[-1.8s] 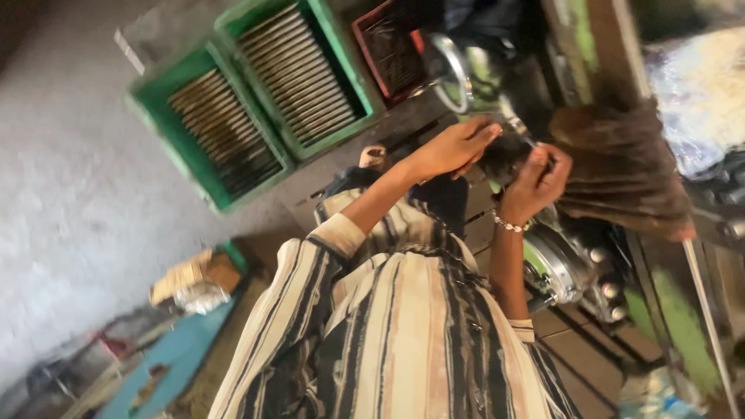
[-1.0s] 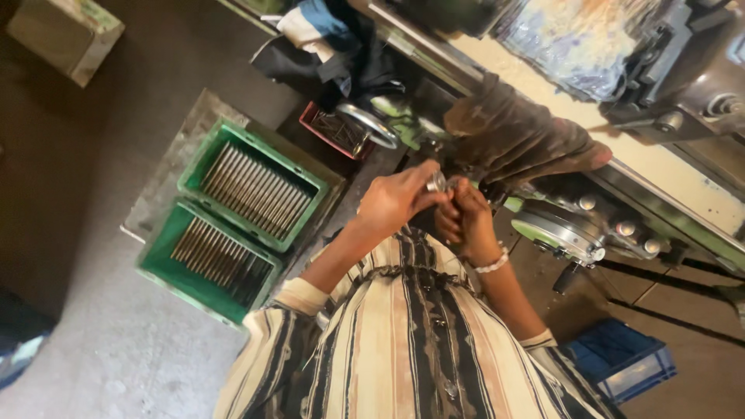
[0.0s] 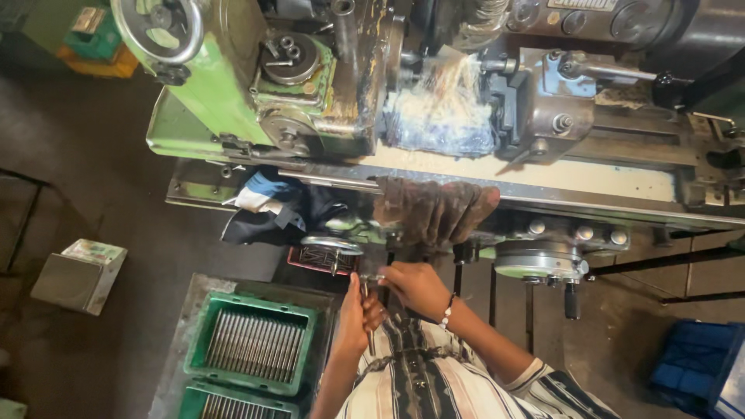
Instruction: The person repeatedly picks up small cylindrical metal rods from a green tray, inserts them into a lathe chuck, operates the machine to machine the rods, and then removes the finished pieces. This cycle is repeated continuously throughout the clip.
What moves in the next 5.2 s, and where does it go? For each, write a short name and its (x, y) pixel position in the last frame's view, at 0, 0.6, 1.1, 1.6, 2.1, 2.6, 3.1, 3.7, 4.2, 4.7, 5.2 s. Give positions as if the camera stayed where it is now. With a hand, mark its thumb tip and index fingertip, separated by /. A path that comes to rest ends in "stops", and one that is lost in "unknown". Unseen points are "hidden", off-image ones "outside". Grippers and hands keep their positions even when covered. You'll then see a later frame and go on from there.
steel rod: (369, 321) (372, 323) (404, 289) (413, 236) (443, 229) (451, 210) (456, 162) (467, 112) (462, 116) (452, 90) (453, 94)
steel rod: (448, 62) (448, 62) (448, 62) (448, 62) (448, 62) (448, 62) (448, 62) (443, 99) (445, 102) (447, 105) (449, 106)
metal drive clamp with screw: (368, 279) (372, 285) (401, 249) (405, 199) (439, 192) (447, 178) (450, 130) (444, 103) (438, 93) (432, 83) (433, 85)
metal drive clamp with screw: hidden hidden hidden hidden hidden (457, 68) (457, 68) (420, 96) (427, 93) (418, 106) (419, 110)
tailstock lever with black knob: (615, 72) (615, 72) (615, 72) (615, 72) (615, 72) (615, 72) (615, 72) (598, 96) (603, 91) (596, 87) (598, 87)
left hand: (349, 275)/(364, 299) (383, 285)/(389, 297) (399, 260)/(402, 268) (392, 203)/(390, 224) (410, 206)/(412, 226) (421, 196)/(419, 216) (441, 164)/(436, 164) (447, 104)/(446, 104) (442, 100)/(441, 97) (430, 95)/(427, 96) (430, 98)/(426, 99)
right hand: (383, 283)/(386, 274) (390, 290)/(399, 284) (420, 260)/(428, 256) (476, 261)/(472, 250) (531, 232)/(523, 239) (533, 246)/(523, 254) (536, 180)/(535, 186) (625, 103)/(629, 101) stops

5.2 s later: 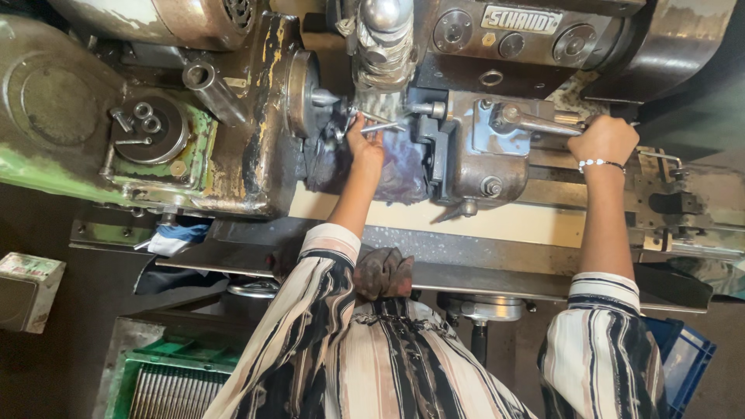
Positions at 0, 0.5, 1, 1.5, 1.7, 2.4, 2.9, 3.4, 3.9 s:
steel rod: (380, 127) (370, 117) (370, 115) (372, 115) (372, 115) (349, 126) (234, 313) (247, 360) (215, 398)
metal drive clamp with screw: (339, 135) (333, 127) (335, 128) (336, 130) (335, 128) (348, 120) (233, 313) (238, 368) (240, 389)
left hand: (360, 112)/(357, 111) (350, 102)/(348, 102) (345, 97)/(353, 100) (348, 99)/(352, 100) (346, 99)/(354, 100) (359, 123)/(358, 122) (267, 287)/(253, 292) (287, 333)/(275, 338) (280, 382)/(272, 384)
right hand: (582, 139)/(591, 139) (582, 140)/(591, 137) (576, 154)/(586, 153) (573, 157)/(585, 157) (571, 156)/(582, 148) (645, 341)/(632, 332) (434, 271)/(435, 267) (314, 318)/(310, 333) (300, 359)/(305, 373)

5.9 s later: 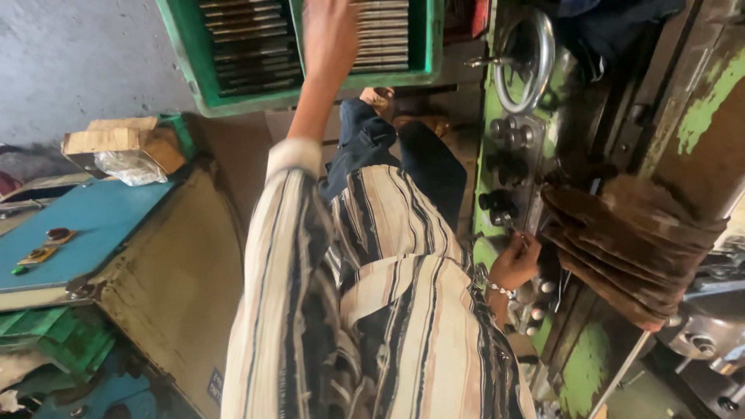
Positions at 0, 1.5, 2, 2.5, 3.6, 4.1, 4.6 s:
steel rod: hidden (546, 178) (662, 181) (571, 178) (504, 157) (520, 185) (667, 231)
metal drive clamp with screw: (512, 227) (611, 174) (645, 173) hidden (568, 158) (587, 187) outside
left hand: (332, 25)/outside (609, 155)/(585, 171) (656, 203)/(674, 162) (535, 255)/(565, 235) (557, 152)/(534, 154) (568, 193)/(542, 191) (701, 242)/(685, 224)
right hand: (520, 233)/(522, 232) (611, 191)/(617, 187) (640, 207)/(615, 193) (501, 205)/(503, 223) (567, 207)/(588, 200) (581, 235)/(591, 236) (744, 319)/outside

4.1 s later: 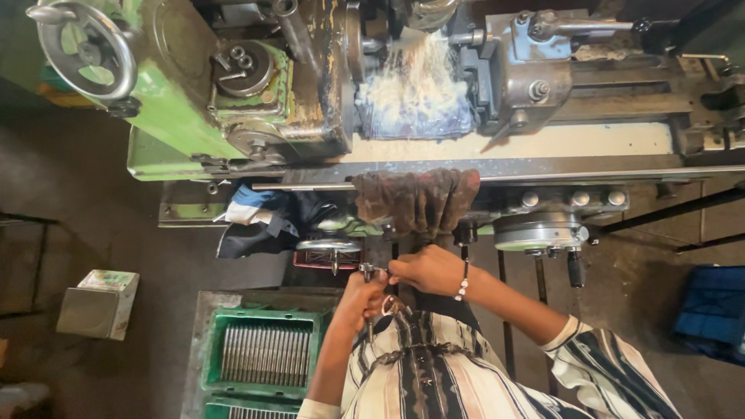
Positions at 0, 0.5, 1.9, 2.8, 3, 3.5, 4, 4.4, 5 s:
steel rod: (417, 42) (417, 42) (417, 42) (417, 42) (431, 38) (427, 51) (435, 57) (425, 52) (427, 55)
steel rod: (369, 305) (405, 221) (471, 98) (443, 74) (443, 53) (434, 60) (433, 46) (423, 42) (428, 43)
metal drive clamp with screw: hidden hidden (410, 45) (410, 45) (407, 34) (407, 39) (407, 57) (396, 57) (398, 60)
metal drive clamp with screw: (369, 270) (406, 192) (468, 63) (420, 61) (416, 60) (405, 57) (411, 40) (402, 39) (402, 43)
tailstock lever with black knob: (594, 27) (594, 27) (594, 27) (587, 40) (583, 41) (578, 37) (577, 37) (579, 42) (575, 50)
left hand: (385, 271)/(387, 283) (404, 209)/(398, 213) (433, 109)/(430, 134) (420, 73)/(419, 74) (415, 49)/(416, 50) (406, 62)/(405, 61) (407, 64)/(404, 64) (395, 57)/(397, 57) (395, 61)/(401, 59)
right hand: (393, 280)/(400, 270) (428, 205)/(442, 201) (655, 203)/(638, 200) (612, 49)/(628, 34) (613, 55)/(627, 51) (604, 46)/(621, 39) (604, 48)/(622, 42) (611, 47)/(625, 43) (606, 61)/(619, 59)

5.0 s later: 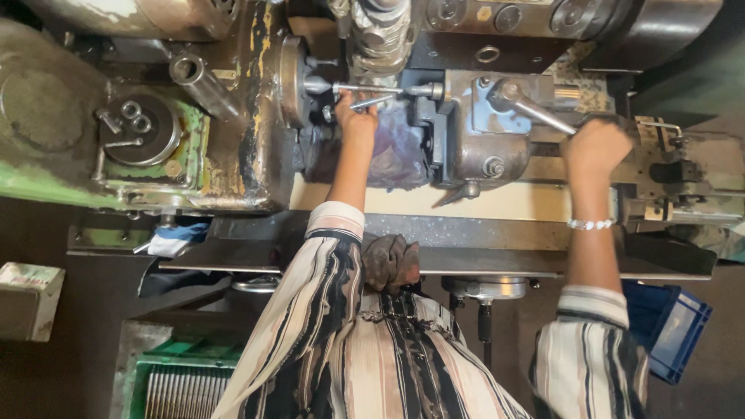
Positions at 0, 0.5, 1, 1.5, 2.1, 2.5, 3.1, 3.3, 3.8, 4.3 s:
steel rod: (369, 102) (365, 128) (209, 255) (225, 354) (178, 415) outside (263, 380) (252, 386) (253, 393) (244, 399)
metal drive clamp with screw: (329, 112) (333, 99) (213, 248) (226, 352) (185, 407) (190, 417) (234, 392) (316, 383) (347, 372) (350, 371)
tailstock lever with black knob: (545, 114) (559, 106) (559, 106) hidden hidden hidden hidden hidden hidden hidden
left hand: (340, 86)/(348, 83) (340, 85)/(346, 85) (256, 230)/(241, 231) (278, 308)/(268, 311) (255, 338)/(245, 350) (256, 348)/(252, 358) (301, 344)/(300, 339) (290, 353)/(281, 339) (281, 385)/(278, 372) (292, 360)/(280, 346)
right hand: (576, 135)/(589, 135) (626, 173)/(632, 182) (457, 245)/(465, 229) (317, 300)/(318, 310) (282, 313)/(279, 326) (271, 330)/(282, 344) (312, 331)/(317, 324) (369, 325)/(374, 321) (401, 335)/(406, 331) (402, 332)/(407, 328)

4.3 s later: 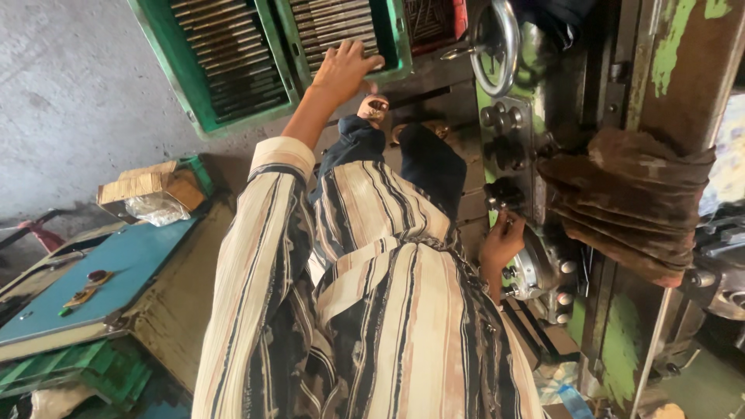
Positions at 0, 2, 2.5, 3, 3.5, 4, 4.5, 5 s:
steel rod: hidden hidden hidden hidden (270, 63) (267, 77) (376, 112) (572, 175)
metal drive clamp with screw: (496, 206) (480, 208) (481, 211) (484, 204) (479, 198) (479, 196) (526, 148) (633, 185)
right hand: (502, 211)/(506, 213) (490, 222)/(491, 221) (490, 218)/(492, 218) (494, 210)/(497, 210) (490, 204)/(493, 205) (490, 201)/(493, 202) (529, 151)/(535, 152) (626, 203)/(644, 213)

